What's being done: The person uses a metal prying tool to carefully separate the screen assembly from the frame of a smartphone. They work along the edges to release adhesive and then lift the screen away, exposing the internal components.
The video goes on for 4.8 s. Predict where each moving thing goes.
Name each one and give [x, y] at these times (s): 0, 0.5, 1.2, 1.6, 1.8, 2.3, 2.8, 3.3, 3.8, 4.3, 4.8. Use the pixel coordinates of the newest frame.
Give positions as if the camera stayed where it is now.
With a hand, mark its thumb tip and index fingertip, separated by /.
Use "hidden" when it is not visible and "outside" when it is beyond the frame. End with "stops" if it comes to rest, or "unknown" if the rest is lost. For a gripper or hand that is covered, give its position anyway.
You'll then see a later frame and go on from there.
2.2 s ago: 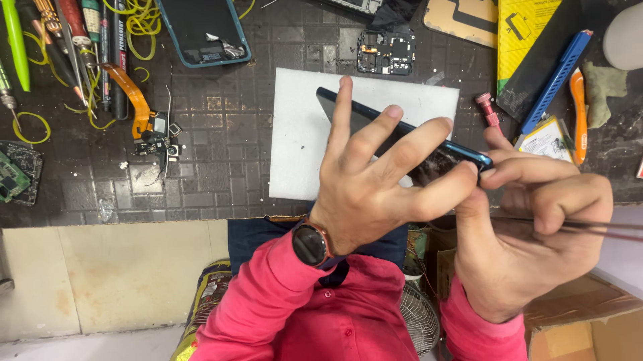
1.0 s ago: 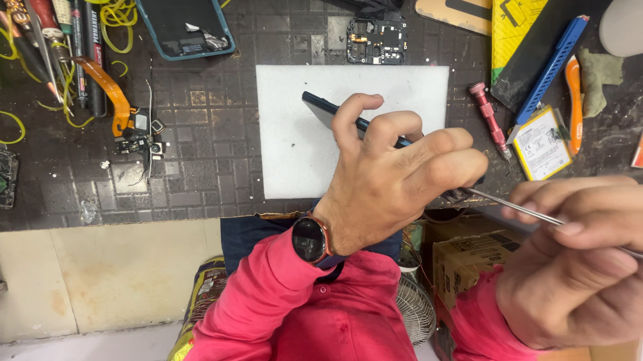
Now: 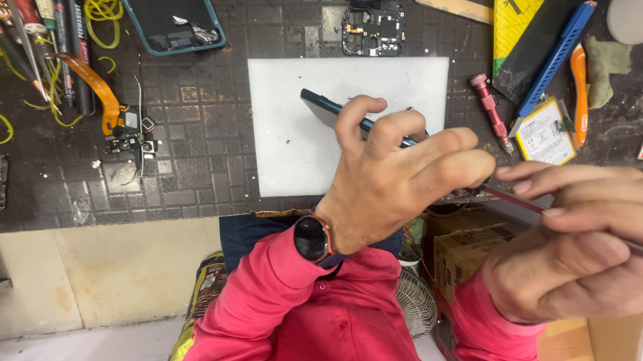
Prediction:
blue smartphone frame: [390, 135] [385, 140] [391, 135] [420, 128] [431, 120] [357, 131] [320, 125] [321, 127] [309, 117] [299, 141] [299, 152]
cracked phone screen assembly: [325, 112] [322, 119] [333, 120] [421, 142] [432, 141] [353, 147] [319, 140] [319, 144] [300, 126] [289, 149] [295, 163]
metal tweezers (prying tool): [558, 214] [553, 211] [563, 192] [568, 153] [574, 163] [552, 215] [514, 227] [508, 227] [475, 193] [439, 216] [433, 227]
left hand: [466, 167]/[477, 160] [466, 167]/[474, 160] [452, 154]/[469, 155] [435, 156]/[439, 143] [430, 168]/[414, 131] [348, 112]/[260, 65] [277, 79]/[247, 72] [298, 81]/[234, 63] [355, 112]/[236, 80] [325, 121]/[229, 104] [332, 124]/[223, 110]
right hand: [549, 223]/[547, 220] [576, 233]/[548, 217] [471, 170]/[492, 169] [462, 160]/[516, 168] [482, 162]/[538, 181] [411, 175]/[472, 191] [500, 237]/[460, 207] [480, 226]/[456, 198] [427, 176]/[430, 163] [381, 180]/[420, 185] [384, 188]/[410, 191]

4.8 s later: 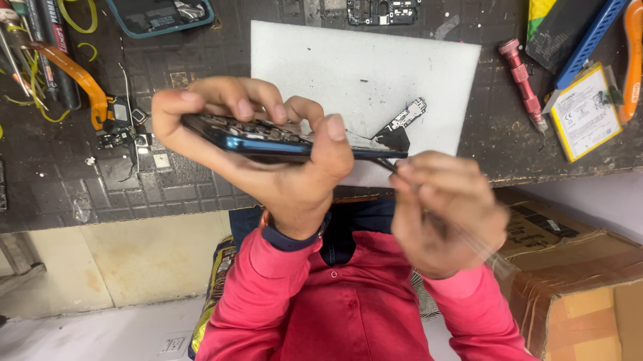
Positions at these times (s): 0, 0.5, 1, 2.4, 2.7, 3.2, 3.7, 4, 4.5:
blue smartphone frame: [296, 143] [295, 126] [300, 130] [296, 128] [307, 127] [301, 131] [302, 133] [311, 139] [300, 142]
cracked phone screen assembly: [291, 156] [296, 135] [300, 144] [297, 137] [307, 134] [291, 139] [292, 142] [306, 151] [293, 153]
metal tweezers (prying tool): [452, 223] [461, 203] [472, 203] [486, 181] [489, 173] [481, 189] [469, 206] [435, 223] [490, 176]
left hand: [333, 110]/[206, 98] [380, 161]/[229, 97] [292, 157]/[260, 98] [377, 150]/[272, 109] [306, 155]/[255, 99] [325, 108]/[239, 107] [333, 108]/[237, 109] [352, 125]/[244, 124] [330, 122]/[240, 125]
right hand: [396, 178]/[426, 183] [405, 166]/[454, 175] [410, 168]/[463, 186] [421, 151]/[476, 168] [430, 151]/[482, 164] [420, 155]/[472, 171] [409, 169]/[473, 176] [394, 177]/[433, 200] [421, 156]/[484, 155]

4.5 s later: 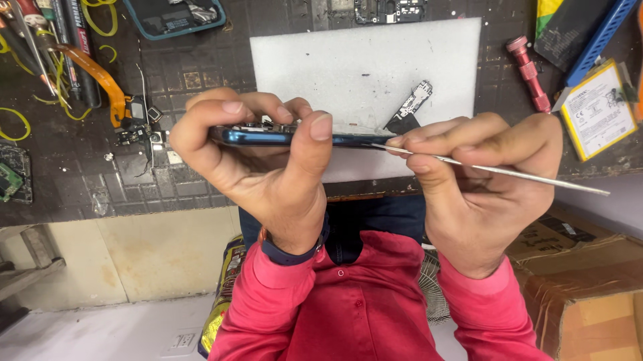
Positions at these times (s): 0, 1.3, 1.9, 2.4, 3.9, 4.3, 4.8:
blue smartphone frame: [296, 136] [295, 132] [306, 136] [311, 119] [311, 120] [305, 123] [305, 121]
cracked phone screen assembly: [289, 146] [290, 143] [299, 150] [311, 129] [315, 136] stops
metal tweezers (prying tool): [487, 168] [484, 170] [388, 254] [454, 221] [419, 258] [478, 209] [483, 180]
left hand: [325, 116]/[238, 120] [342, 120]/[249, 119] [344, 113]/[255, 122] [355, 137]/[260, 88] [396, 130]/[269, 101] [380, 124]/[273, 104] [388, 121]/[285, 98]
right hand: [418, 150]/[481, 148] [383, 149]/[448, 149] [337, 188]/[370, 208] [373, 155]/[437, 173] [353, 186]/[386, 209] [386, 168]/[464, 171] [393, 152]/[474, 155]

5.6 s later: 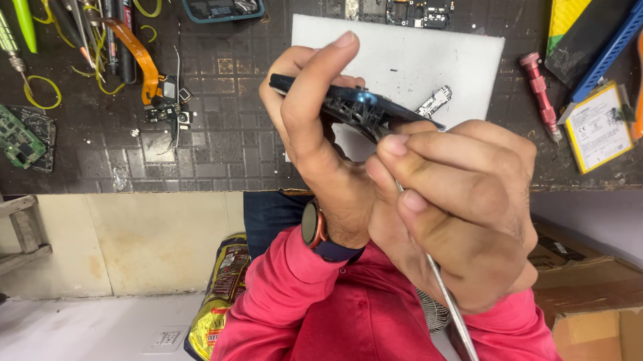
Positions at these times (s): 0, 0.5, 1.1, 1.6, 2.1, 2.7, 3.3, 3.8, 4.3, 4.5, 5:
blue smartphone frame: [362, 101] [349, 96] [343, 83] [341, 77] [346, 71] [326, 95] [317, 98] [327, 96] [335, 93] [353, 82] [358, 68]
cracked phone screen assembly: [357, 122] [344, 122] [327, 115] [306, 112] [305, 109] [301, 119] [320, 141] [336, 145] [347, 140] [321, 115] [352, 117]
metal tweezers (prying tool): [430, 261] [609, 219] [411, 136] [403, 137] [410, 133] [391, 169] [382, 178] [396, 173] [415, 171] [438, 168] [484, 123]
left hand: [416, 126]/[340, 77] [376, 116]/[296, 46] [348, 114]/[264, 43] [334, 114]/[250, 38] [326, 114]/[250, 38] [316, 118]/[248, 43] [271, 93]/[245, 40] [278, 100]/[249, 39] [284, 102]/[240, 35] [335, 98]/[256, 33] [259, 183]/[386, 37]
right hand: [368, 180]/[409, 203] [457, 149]/[497, 136] [392, 109]/[399, 96] [385, 98]/[394, 85] [391, 94]/[396, 86] [360, 124]/[368, 94] [357, 124]/[364, 103] [364, 118]/[373, 101] [368, 115]/[383, 98] [383, 114]/[403, 100] [398, 124]/[403, 101]

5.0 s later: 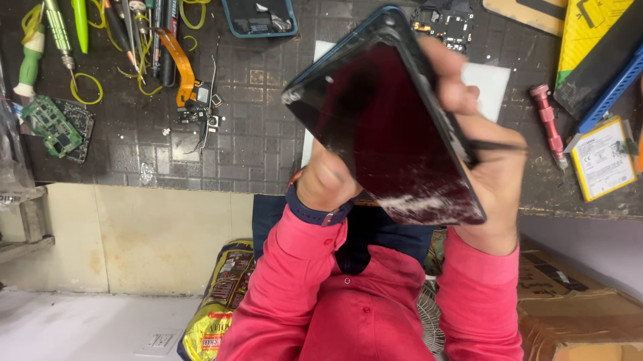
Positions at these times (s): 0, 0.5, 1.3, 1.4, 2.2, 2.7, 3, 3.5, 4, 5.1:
blue smartphone frame: [397, 90] [355, 82] [403, 136] [402, 133] [403, 131] [404, 131] [402, 129] [406, 129] [400, 126] [401, 123]
cracked phone screen assembly: [387, 130] [355, 116] [421, 154] [420, 152] [417, 159] [419, 159] [418, 160] [421, 172] [412, 179] [408, 194]
metal tweezers (prying tool): [497, 146] [477, 59] [466, 77] stops
left hand: [325, 173]/[423, 68] [243, 127]/[382, 68] [319, 179]/[448, 101] [317, 176]/[447, 99] [311, 160]/[444, 101] [313, 164]/[444, 95] [311, 158]/[446, 96] [311, 159]/[440, 90] [307, 158]/[443, 95] [309, 152]/[443, 85]
right hand: [423, 140]/[427, 122] [496, 85]/[493, 66] [403, 172]/[459, 130] [402, 172]/[447, 133] [395, 166]/[437, 151] [394, 166]/[442, 148] [383, 174]/[431, 136] [382, 180]/[418, 168] [373, 185]/[407, 152] [357, 201]/[380, 180]

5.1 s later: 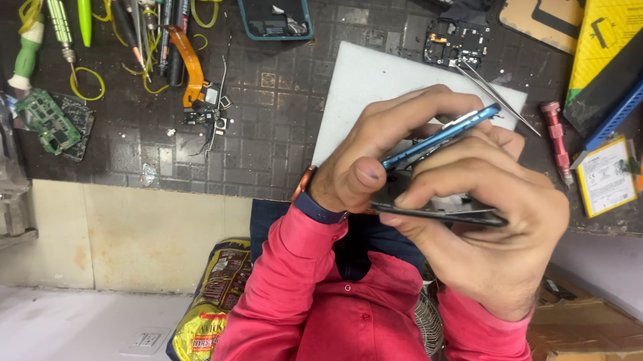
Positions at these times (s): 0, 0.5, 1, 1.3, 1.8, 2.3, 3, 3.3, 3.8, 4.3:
blue smartphone frame: [438, 138] [391, 108] [360, 99] [356, 101] [350, 105] [381, 108] [367, 172] [359, 164] [381, 114] [418, 115]
cracked phone screen assembly: [438, 211] [468, 212] [478, 208] [475, 217] [466, 223] [457, 178] [399, 130] [390, 123] [385, 118] [434, 119]
left hand: [354, 168]/[472, 100] [292, 92]/[439, 77] [263, 47]/[392, 50] [251, 49]/[370, 47] [242, 57]/[354, 55] [301, 61]/[408, 64] [320, 55]/[396, 60] [282, 68]/[343, 59] [299, 54]/[391, 74] [368, 56]/[405, 74]
right hand: [382, 214]/[410, 195] [473, 250]/[495, 227] [561, 238]/[543, 234] [559, 265]/[547, 264] [534, 287]/[543, 281] [463, 192]/[496, 150] [383, 86]/[373, 79] [393, 97]/[391, 68] [389, 177]/[445, 121] [421, 168]/[453, 139]

